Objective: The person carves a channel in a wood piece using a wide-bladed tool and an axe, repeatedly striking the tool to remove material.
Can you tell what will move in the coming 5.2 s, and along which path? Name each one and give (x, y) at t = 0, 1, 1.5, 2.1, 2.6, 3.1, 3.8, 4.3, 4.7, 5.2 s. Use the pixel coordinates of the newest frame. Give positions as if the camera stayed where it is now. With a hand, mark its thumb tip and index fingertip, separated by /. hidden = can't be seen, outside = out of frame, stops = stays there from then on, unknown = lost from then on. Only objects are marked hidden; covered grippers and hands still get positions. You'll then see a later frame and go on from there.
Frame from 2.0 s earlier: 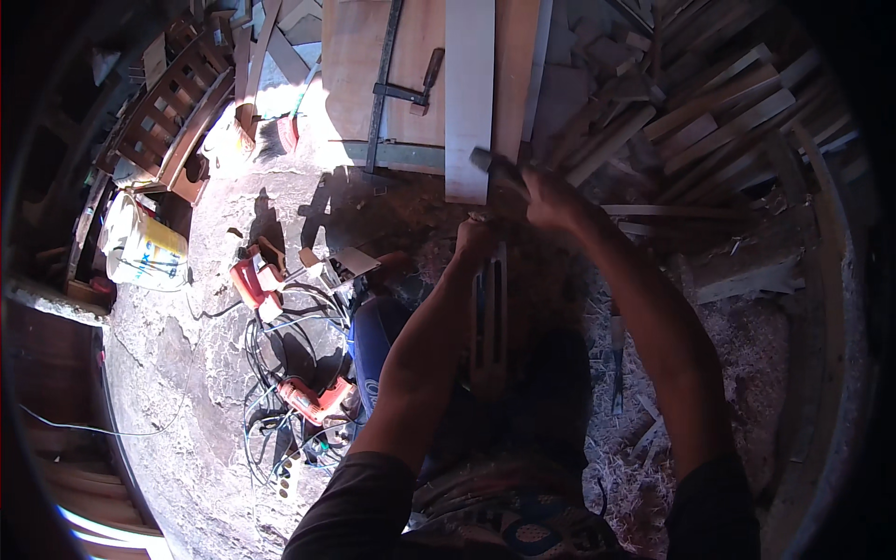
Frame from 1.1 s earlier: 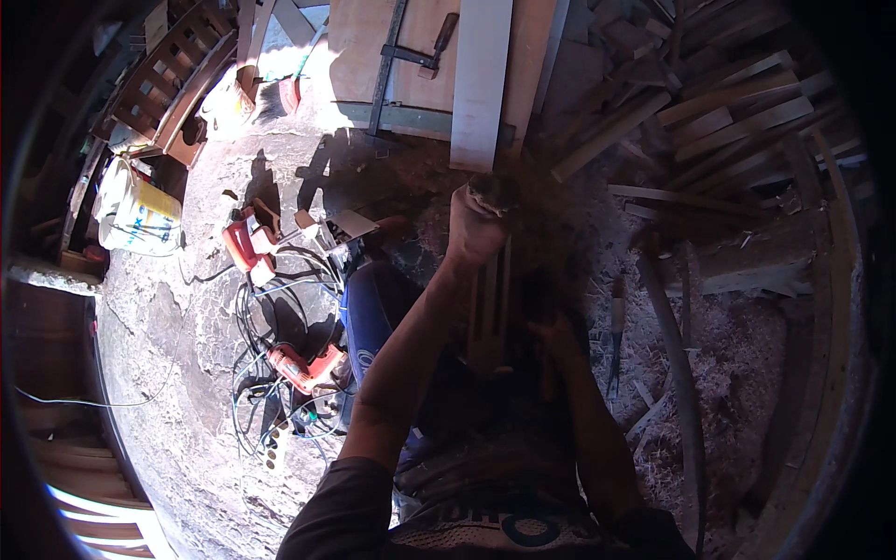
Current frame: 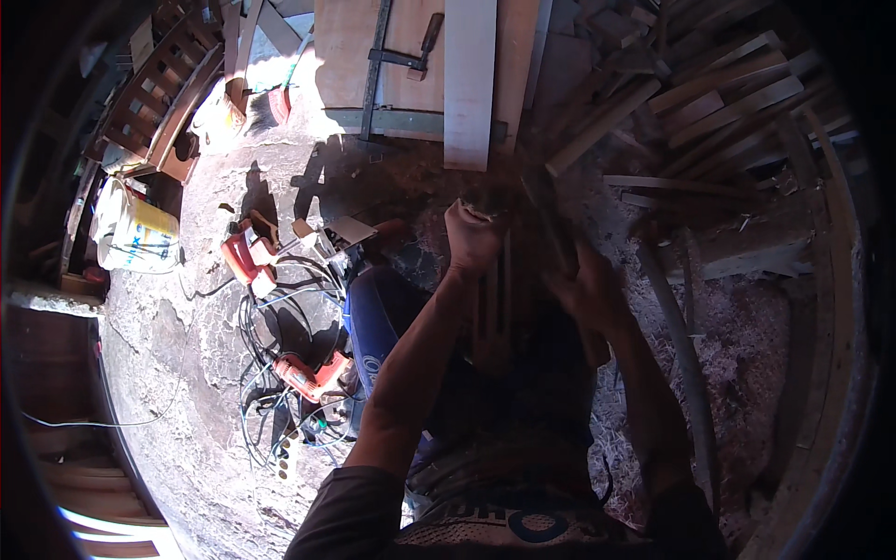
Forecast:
small axe with wooden handle: (563, 252) (526, 213) (507, 181) (517, 199) (532, 69) (540, 58) (551, 301) (536, 317) (533, 318) (554, 275)
wide chisel with mushroomed handle: (482, 213) (482, 215) (474, 195) (484, 197) (479, 177) (478, 181) (464, 226) (475, 184) (464, 190) (475, 188)
left hand: (508, 206)/(506, 197) (512, 195)/(513, 189) (510, 198)/(509, 193) (510, 193)/(499, 190) (498, 184)/(490, 186) (495, 187)/(491, 189) (499, 265)/(515, 235) (511, 185)/(509, 182) (499, 186)/(497, 186) (497, 188)/(498, 185)
right hand: (547, 270)/(558, 224) (548, 231)/(538, 191) (548, 193)/(541, 155) (552, 190)/(546, 161) (539, 109)/(538, 87) (528, 100)/(533, 85) (531, 317)/(541, 296) (516, 331)/(530, 307) (514, 331)/(529, 305) (539, 284)/(552, 250)

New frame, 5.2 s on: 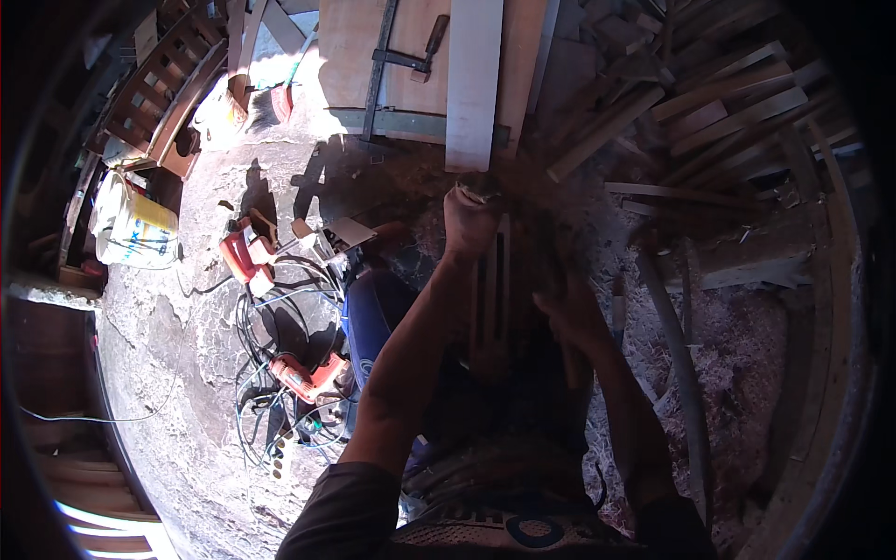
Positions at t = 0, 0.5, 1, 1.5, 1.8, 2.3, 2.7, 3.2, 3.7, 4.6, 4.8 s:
small axe with wooden handle: (554, 283) (533, 210) (520, 194) (534, 128) (547, 106) (546, 139) (500, 178) (544, 304) (532, 329) (528, 235) (556, 179)
wide chisel with mushroomed handle: (477, 193) (485, 206) (484, 194) (489, 182) (477, 176) (480, 179) (462, 181) (463, 181) (479, 196) (479, 185) (478, 183)
left hand: (500, 194)/(501, 191) (516, 190)/(517, 181) (516, 189)/(516, 186) (511, 193)/(511, 192) (500, 182)/(495, 178) (503, 180)/(499, 184) (501, 191)/(501, 187) (510, 194)/(505, 186) (505, 199)/(507, 196) (520, 202)/(519, 190) (517, 191)/(515, 181)
right hand: (539, 292)/(553, 258) (555, 228)/(543, 183) (554, 192)/(544, 155) (554, 158)/(551, 127) (559, 143)/(546, 98) (560, 161)/(550, 137) (528, 194)/(517, 172) (529, 319)/(537, 307) (517, 339)/(525, 326) (546, 245)/(537, 192) (568, 209)/(568, 141)

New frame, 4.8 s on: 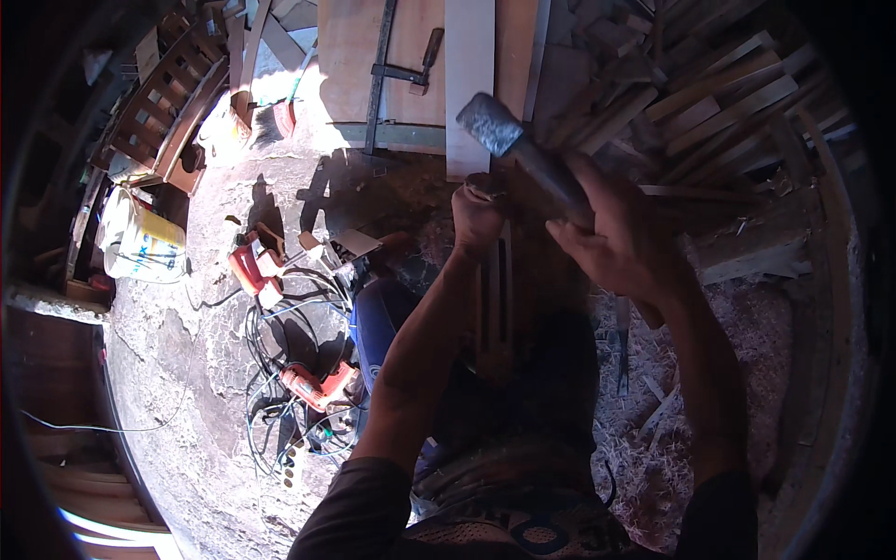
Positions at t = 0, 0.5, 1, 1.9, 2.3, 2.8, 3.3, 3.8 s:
small axe with wooden handle: (553, 182) (543, 200) (544, 213) (551, 317) (540, 337) (541, 333) stops
wide chisel with mushroomed handle: (483, 190) (489, 200) (496, 221) (483, 180) (481, 188) (478, 197) (484, 200) (488, 204)
right hand: (566, 209)/(563, 146) (563, 223)/(552, 181) (557, 231)/(546, 188) (532, 333)/(542, 316) (527, 347)/(534, 331) (531, 343)/(536, 332) stops

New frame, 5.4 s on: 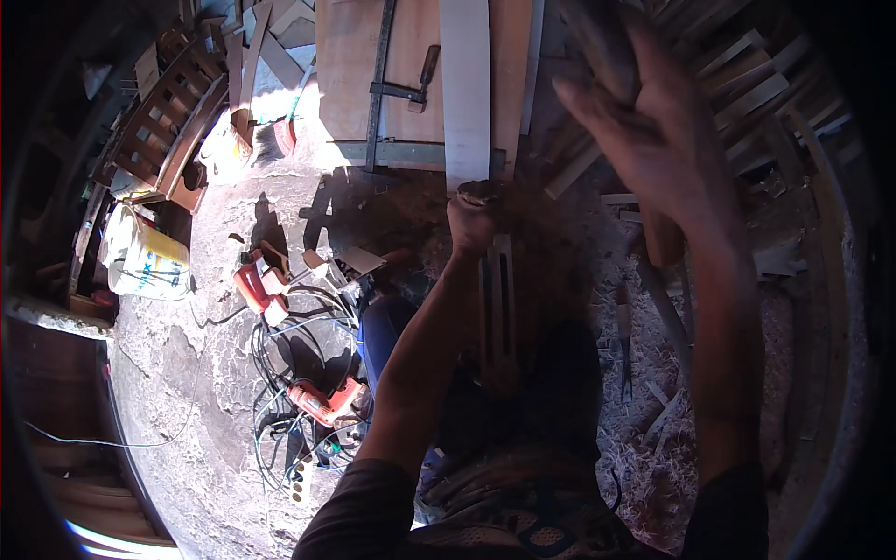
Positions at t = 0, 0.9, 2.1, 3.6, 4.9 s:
small axe with wooden handle: (613, 67) (540, 221) (545, 352) (534, 246) (537, 260)
wide chisel with mushroomed handle: (477, 195) (498, 230) (500, 210) (490, 239) (495, 260)
left hand: (505, 193)/(505, 196) (520, 214)/(521, 211) (534, 226)/(533, 215) (524, 232)/(523, 222) (526, 231)/(525, 223)
right hand: (573, 103)/(582, 52) (556, 237)/(542, 195) (530, 361)/(536, 344) (552, 262)/(557, 205) (559, 278)/(552, 240)

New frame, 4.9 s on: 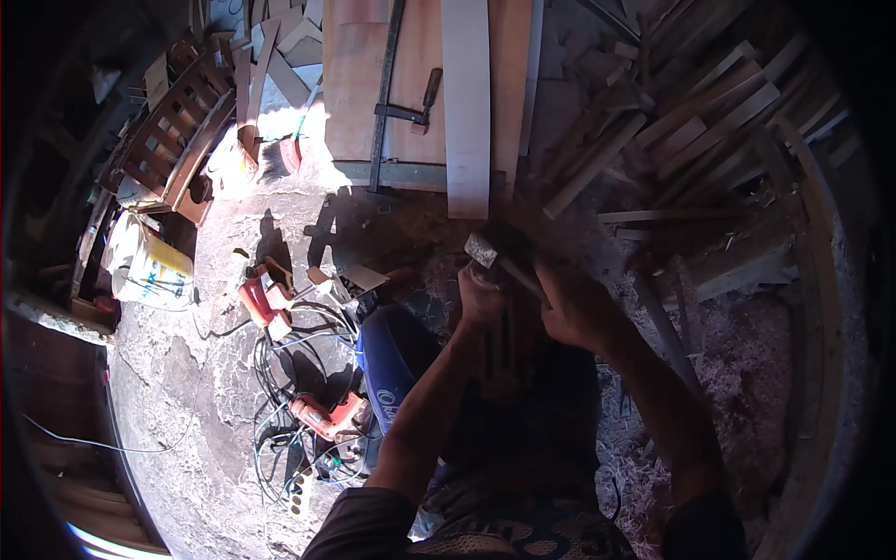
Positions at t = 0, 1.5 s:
small axe with wooden handle: (524, 277) (537, 359)
wide chisel with mushroomed handle: (484, 279) (462, 211)
left hand: (513, 250)/(512, 242) (495, 218)/(493, 219)
right hand: (546, 293)/(537, 257) (529, 374)/(537, 351)

